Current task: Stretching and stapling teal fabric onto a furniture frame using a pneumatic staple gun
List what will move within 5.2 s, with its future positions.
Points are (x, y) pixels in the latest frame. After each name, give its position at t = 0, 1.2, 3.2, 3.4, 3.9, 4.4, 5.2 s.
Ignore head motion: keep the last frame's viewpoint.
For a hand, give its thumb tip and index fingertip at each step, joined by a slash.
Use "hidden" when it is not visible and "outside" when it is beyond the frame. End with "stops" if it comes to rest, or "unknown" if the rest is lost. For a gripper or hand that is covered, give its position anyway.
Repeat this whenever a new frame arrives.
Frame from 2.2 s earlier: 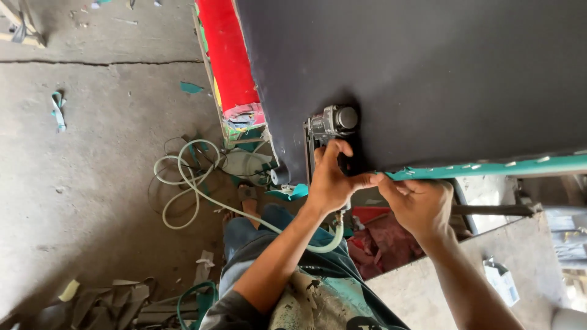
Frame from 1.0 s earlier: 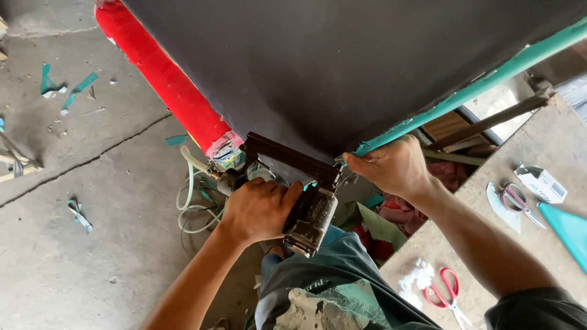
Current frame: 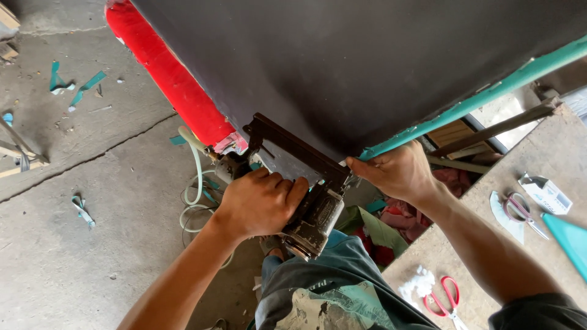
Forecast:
pneumatic staple gun: (298, 186) (299, 176) hidden hidden hidden (300, 271) outside
teal upholstery fabric: (468, 106) (492, 92) outside outside (389, 96) (372, 80) (372, 80)
left hand: (292, 189)/(296, 184) (284, 181)/(306, 169) unknown
right hand: (348, 156)/(373, 178) (345, 164)/(351, 181) (433, 103)/(455, 79) (373, 148)/(394, 129) (307, 184)/(320, 184) (366, 227)/(355, 236) (364, 253)/(349, 259)

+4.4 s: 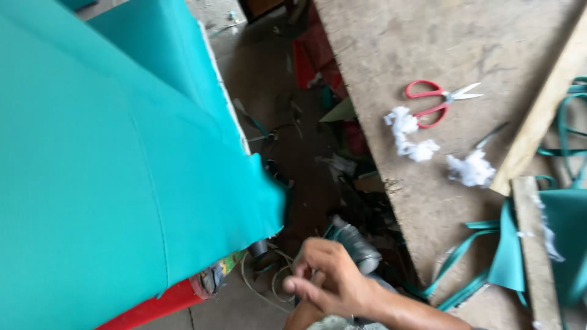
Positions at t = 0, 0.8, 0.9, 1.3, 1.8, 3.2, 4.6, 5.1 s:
pneumatic staple gun: (353, 246) (446, 181) (446, 181) (446, 181) (446, 181) (446, 181) (275, 307) (256, 263)
teal upholstery fabric: (119, 174) (119, 174) (119, 174) (107, 194) (124, 197) (144, 185) (188, 175) (162, 145)
left hand: (305, 283)/(308, 278) (325, 232)/(318, 220) (267, 245)/(260, 240) (257, 232)/(260, 238) (257, 230)/(264, 235) (292, 246)/(295, 252) (293, 275)/(279, 280) (248, 224)/(244, 238)
right hand: (287, 279)/(300, 279) (340, 223)/(342, 242) (315, 225)/(315, 240) (261, 219)/(256, 241) (251, 228)/(246, 250) (289, 238)/(287, 243) (264, 239)/(251, 271) (244, 234)/(244, 242)

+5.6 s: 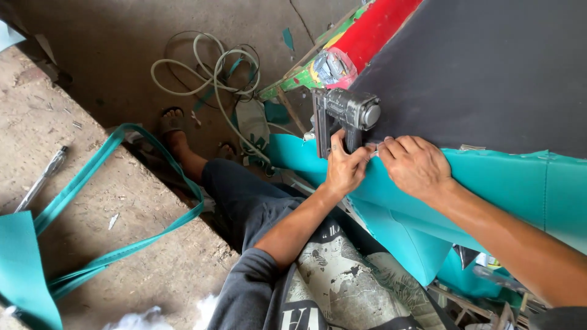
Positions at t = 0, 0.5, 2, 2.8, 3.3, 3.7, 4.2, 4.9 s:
pneumatic staple gun: (343, 117) (339, 114) (338, 129) (347, 124) (341, 124) (334, 132) (338, 128) (347, 109)
teal upholstery fabric: (477, 192) (476, 188) (490, 208) (495, 207) (511, 191) (512, 191) (518, 188) (423, 137)
left hand: (370, 153)/(373, 149) (374, 144)/(370, 145) (336, 140)/(334, 141) (347, 140)/(341, 140) (338, 141)/(335, 144) (332, 152)/(333, 152) (334, 147)/(336, 148) (345, 129)/(329, 121)
right hand: (388, 159)/(386, 148) (387, 149)/(392, 148) (386, 155)/(386, 151) (392, 150)/(391, 149) (400, 149)/(399, 151) (402, 150)/(405, 151) (398, 147)/(403, 151) (460, 92)/(454, 91)

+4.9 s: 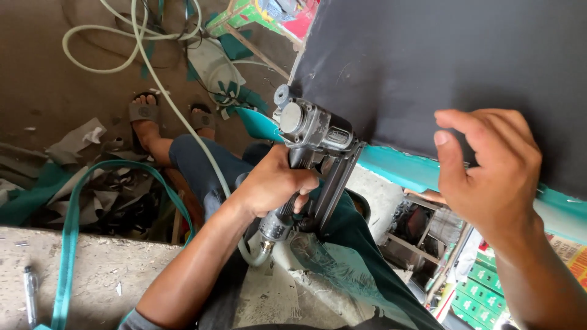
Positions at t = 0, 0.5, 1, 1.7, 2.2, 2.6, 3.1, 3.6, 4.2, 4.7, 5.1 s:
pneumatic staple gun: (312, 156) (322, 159) (331, 152) outside outside (127, 298) stops
teal upholstery fabric: (404, 170) (404, 170) (404, 170) (404, 170) (404, 170) (398, 189) (369, 177) (372, 179) (347, 170) (361, 152) (355, 150)
left hand: (315, 183)/(294, 190) (323, 190)/(308, 202) (328, 180)/(309, 186) outside (169, 301)/outside (298, 167)/(287, 156) (336, 141)/(333, 139) (334, 136)/(333, 130) (316, 146)/(322, 139) (339, 127)/(328, 123) (308, 123)/(303, 119)
right hand: (447, 125)/(440, 117) (442, 125)/(436, 116) (445, 123)/(436, 106) (288, 171)/(273, 150) (275, 126)/(289, 112) (349, 143)/(342, 129) (347, 144)/(352, 130) (351, 140)/(349, 129) (342, 133)/(354, 132) (351, 133)/(349, 120) (350, 135)/(344, 120)

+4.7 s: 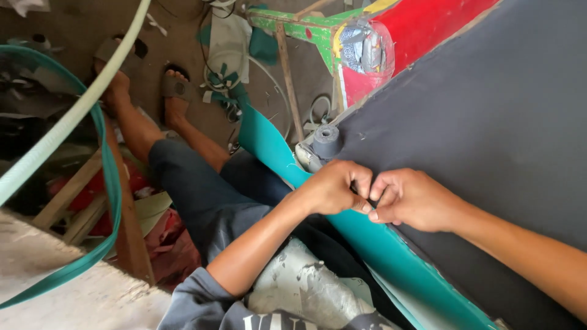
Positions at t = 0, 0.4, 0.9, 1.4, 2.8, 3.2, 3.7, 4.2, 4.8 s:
pneumatic staple gun: outside outside outside hidden (345, 209) (325, 198) (325, 204) (297, 215) (327, 231)
teal upholstery fabric: (385, 252) (392, 249) (368, 221) (407, 228) (412, 240) (415, 230) (413, 235) (355, 197) (414, 260)
left hand: (372, 211)/(364, 201) (356, 192)/(353, 184) outside unknown
right hand: (375, 222)/(376, 207) (369, 222)/(367, 202) (362, 208)/(373, 184) (373, 212)/(383, 188) (380, 221)/(374, 207) (395, 209)/(378, 204) (381, 223)/(375, 211) (385, 246)/(380, 250) (384, 226)/(385, 233)

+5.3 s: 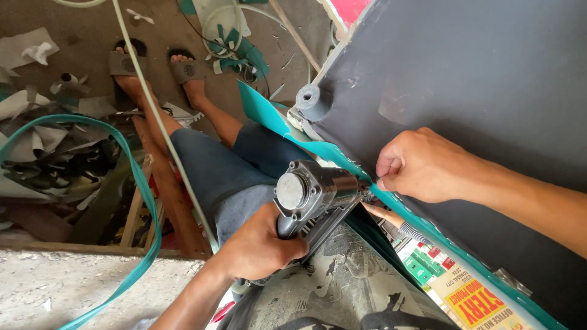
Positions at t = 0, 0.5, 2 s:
pneumatic staple gun: (310, 207) (314, 199) (123, 264)
left hand: (302, 247)/(302, 241) (309, 241)/(299, 244) (199, 296)/(202, 323)
right hand: (382, 181)/(384, 184) (391, 165)/(387, 174) (324, 22)/(313, 39)

